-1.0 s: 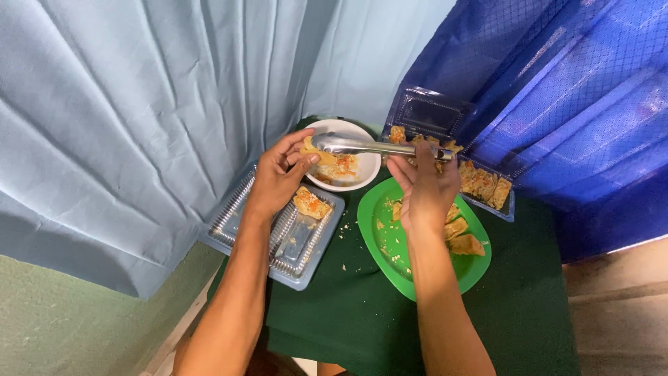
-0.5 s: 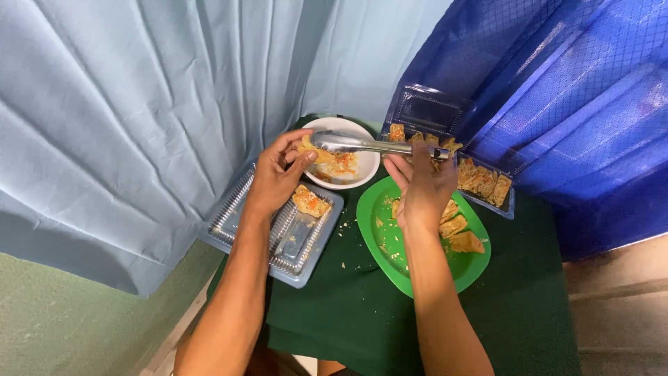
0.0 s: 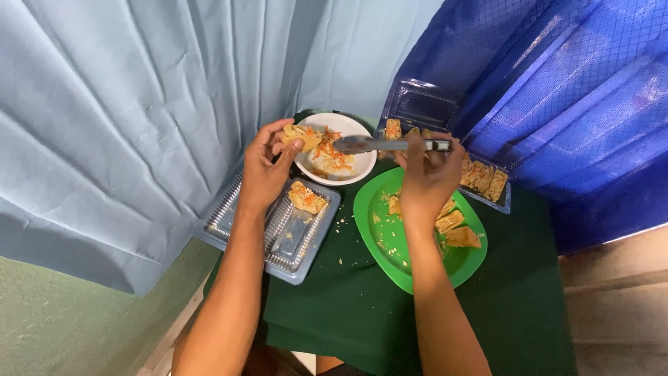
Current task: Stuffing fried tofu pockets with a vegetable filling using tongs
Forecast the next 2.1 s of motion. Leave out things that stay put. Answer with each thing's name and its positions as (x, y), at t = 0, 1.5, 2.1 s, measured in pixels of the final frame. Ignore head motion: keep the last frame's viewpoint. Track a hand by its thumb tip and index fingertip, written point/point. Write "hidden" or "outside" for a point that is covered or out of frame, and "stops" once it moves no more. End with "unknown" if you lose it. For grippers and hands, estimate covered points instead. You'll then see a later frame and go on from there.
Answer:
metal tongs: (392, 145) (372, 144) (397, 136)
right hand: (414, 136)/(432, 134) (416, 141)/(412, 144) (438, 134)/(444, 137)

